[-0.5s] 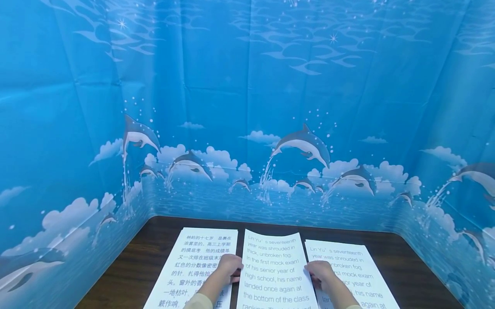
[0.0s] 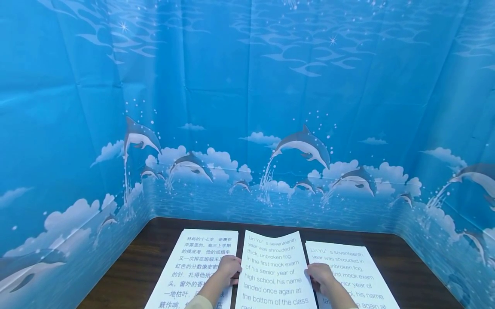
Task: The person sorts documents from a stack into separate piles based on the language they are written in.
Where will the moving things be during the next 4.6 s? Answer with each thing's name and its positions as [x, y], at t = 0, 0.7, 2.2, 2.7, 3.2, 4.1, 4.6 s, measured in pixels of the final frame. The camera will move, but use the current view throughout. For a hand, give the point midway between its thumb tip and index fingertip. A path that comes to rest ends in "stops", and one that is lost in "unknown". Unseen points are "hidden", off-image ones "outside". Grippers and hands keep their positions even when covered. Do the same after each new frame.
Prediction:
white sheet with English text: [275, 275] [277, 270] [296, 271] [307, 272] [316, 276] [331, 279] [339, 281]
left hand: [236, 268] [235, 264] [253, 263] [263, 264] [272, 268] [290, 273] [299, 277]

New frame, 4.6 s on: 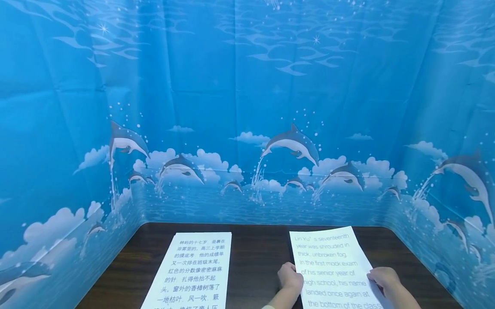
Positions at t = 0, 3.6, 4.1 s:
white sheet with English text: [332, 276] [344, 284] [344, 284]
left hand: [292, 274] [302, 279] [298, 273]
right hand: [367, 277] [381, 285] [382, 282]

